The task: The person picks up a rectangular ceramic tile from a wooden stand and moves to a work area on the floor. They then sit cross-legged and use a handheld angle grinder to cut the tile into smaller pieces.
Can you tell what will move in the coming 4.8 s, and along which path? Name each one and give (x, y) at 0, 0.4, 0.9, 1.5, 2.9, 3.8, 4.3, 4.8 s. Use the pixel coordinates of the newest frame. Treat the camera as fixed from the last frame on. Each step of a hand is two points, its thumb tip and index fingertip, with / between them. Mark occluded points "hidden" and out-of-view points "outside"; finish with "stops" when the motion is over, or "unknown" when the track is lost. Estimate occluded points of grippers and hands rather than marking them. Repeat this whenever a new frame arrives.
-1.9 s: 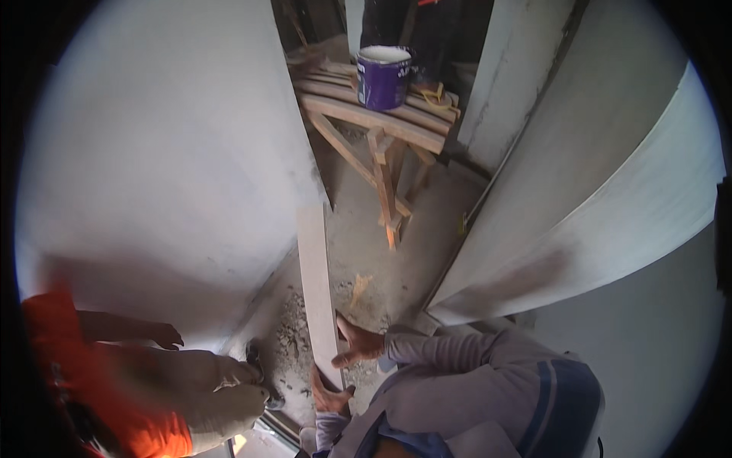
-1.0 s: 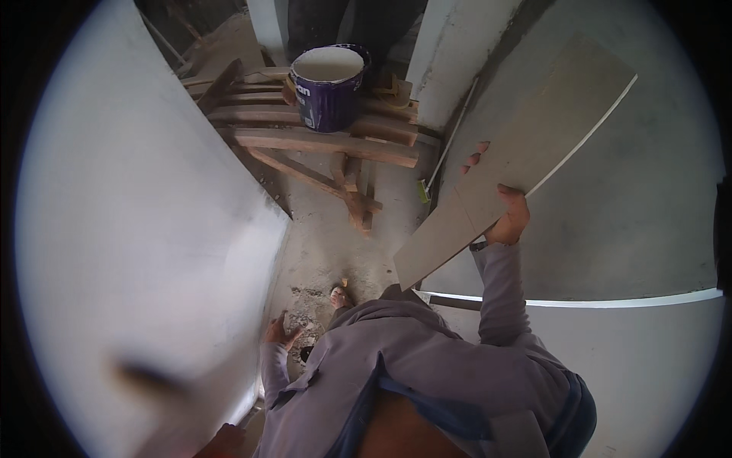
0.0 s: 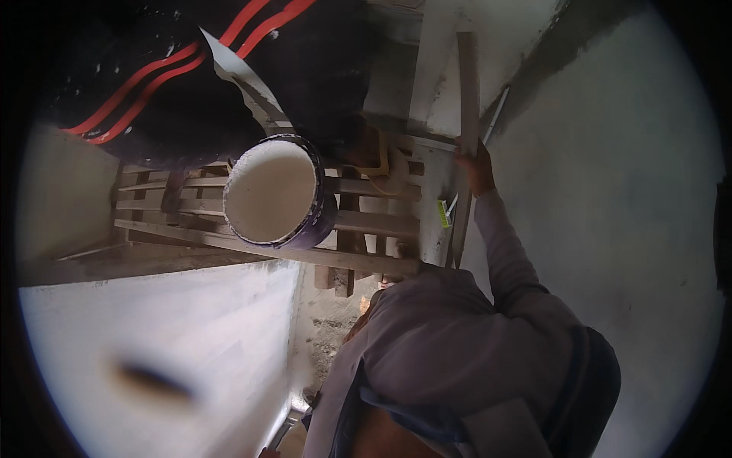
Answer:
long rectangular beige ceramic tile: (468, 143) (459, 115) (423, 91) (396, 91) (354, 87) (299, 75) (253, 87) (256, 106)
left hand: (366, 318)/(365, 308) (365, 313)/(365, 305) (369, 320)/(370, 319) (390, 299)/(390, 301) (412, 287)/(410, 295) (425, 310)/(415, 319) (420, 296)/(411, 337) (488, 202)/(500, 217)
right hand: (457, 156)/(458, 137) (450, 123)/(446, 106) (417, 107)/(412, 94) (397, 102)/(389, 95) (365, 95)/(352, 95) (297, 78)/(292, 82) (257, 91)/(243, 93) (263, 107)/(245, 113)

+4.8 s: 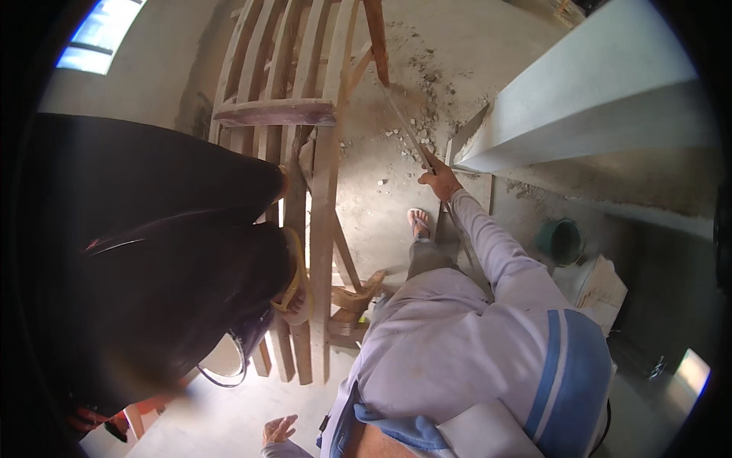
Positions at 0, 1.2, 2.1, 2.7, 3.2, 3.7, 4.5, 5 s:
long rectangular beige ceramic tile: (428, 164) outside (534, 5) (534, 39) (541, 56) (602, 75) hidden (676, 114)
left hand: (295, 412)/(294, 411) (342, 81)/(329, 66) outside outside outside (577, 13)/(577, 19) (671, 86)/(677, 87) (666, 88)/(669, 88)
right hand: (421, 181)/(421, 144) outside (524, 6)/(541, 3) (522, 41)/(531, 55) (526, 57)/(527, 71) (593, 70)/(591, 76) unknown

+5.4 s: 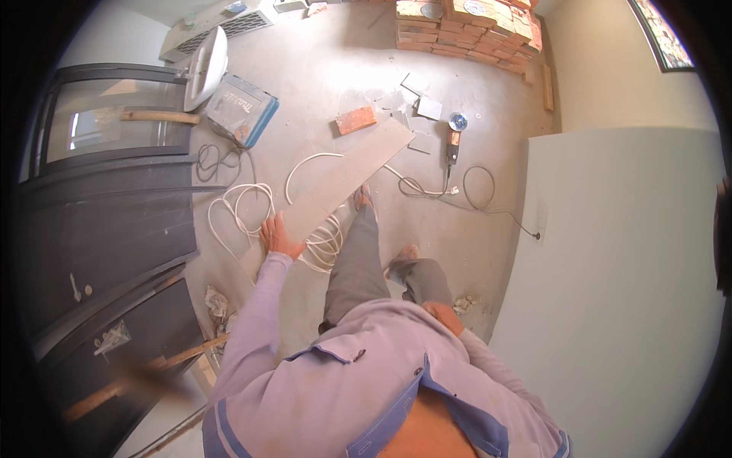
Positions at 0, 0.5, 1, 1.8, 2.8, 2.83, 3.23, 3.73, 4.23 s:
long rectangular beige ceramic tile: (335, 187) (363, 115) (376, 112) (380, 110) (377, 113) (377, 113) (377, 113) (377, 113) (382, 108)
red angle grinder: (454, 140) (454, 140) (454, 140) (454, 140) (398, 124) (398, 125) (395, 129) (389, 122) (369, 116)
left hand: (299, 238)/(279, 210) (341, 136)/(332, 112) (359, 130)/(350, 107) (361, 133)/(353, 107) (395, 117)/(413, 118) (395, 117)/(413, 118) (386, 118)/(404, 120) (370, 126)/(359, 113) (360, 133)/(350, 113)
right hand: (417, 317)/(419, 315) (412, 252)/(412, 255) (449, 170)/(466, 168) (447, 155)/(464, 150) (397, 138)/(406, 128) (397, 139)/(406, 129) (394, 143)/(404, 133) (387, 138)/(397, 129) (367, 132)/(375, 124)

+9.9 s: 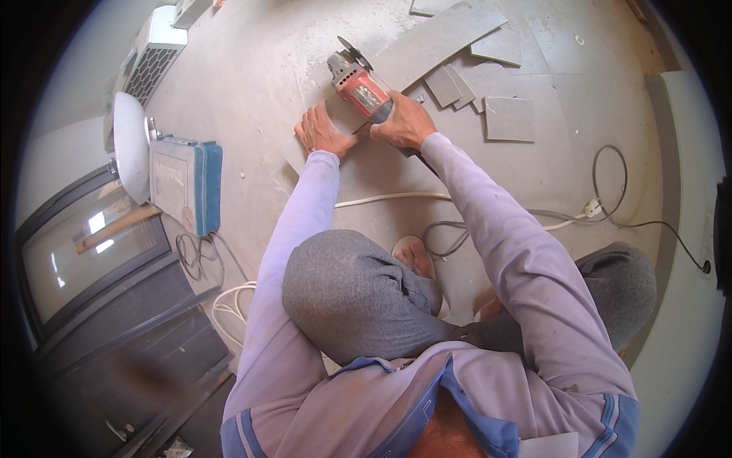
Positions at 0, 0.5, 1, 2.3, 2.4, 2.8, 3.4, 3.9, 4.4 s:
red angle grinder: (363, 94) (366, 97) (368, 98) (371, 102) (369, 101) (363, 94) (365, 97) (371, 102) (374, 106)
right hand: (377, 131)/(390, 107) (380, 135)/(392, 108) (381, 137)/(394, 112) (382, 141)/(395, 117) (382, 139)/(395, 115) (376, 133)/(390, 111) (379, 137)/(393, 115) (385, 145)/(395, 121) (389, 148)/(396, 122)

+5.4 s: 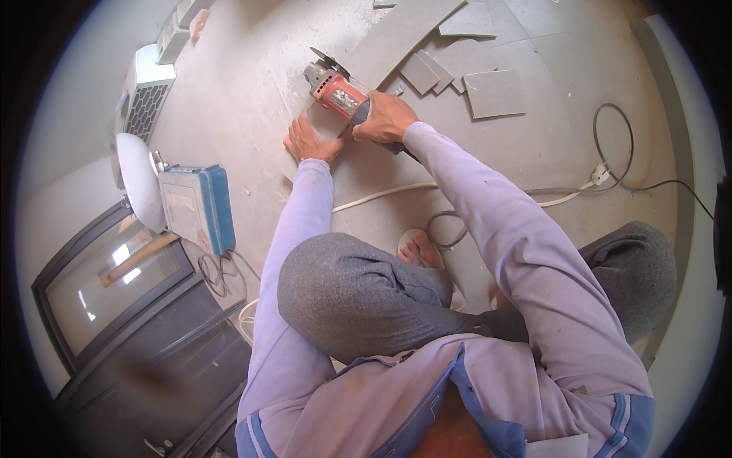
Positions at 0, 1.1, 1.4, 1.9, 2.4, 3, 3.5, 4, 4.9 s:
red angle grinder: (342, 97) (357, 110) (354, 108) (347, 102) (353, 109) (360, 112) (366, 116) (370, 121) (375, 125)
right hand: (363, 135)/(373, 114) (380, 151)/(382, 109) (375, 147)/(379, 116) (367, 140)/(378, 117) (374, 145)/(381, 122) (383, 153)/(386, 123) (387, 157)/(397, 133) (391, 161)/(401, 133) (396, 166)/(406, 138)

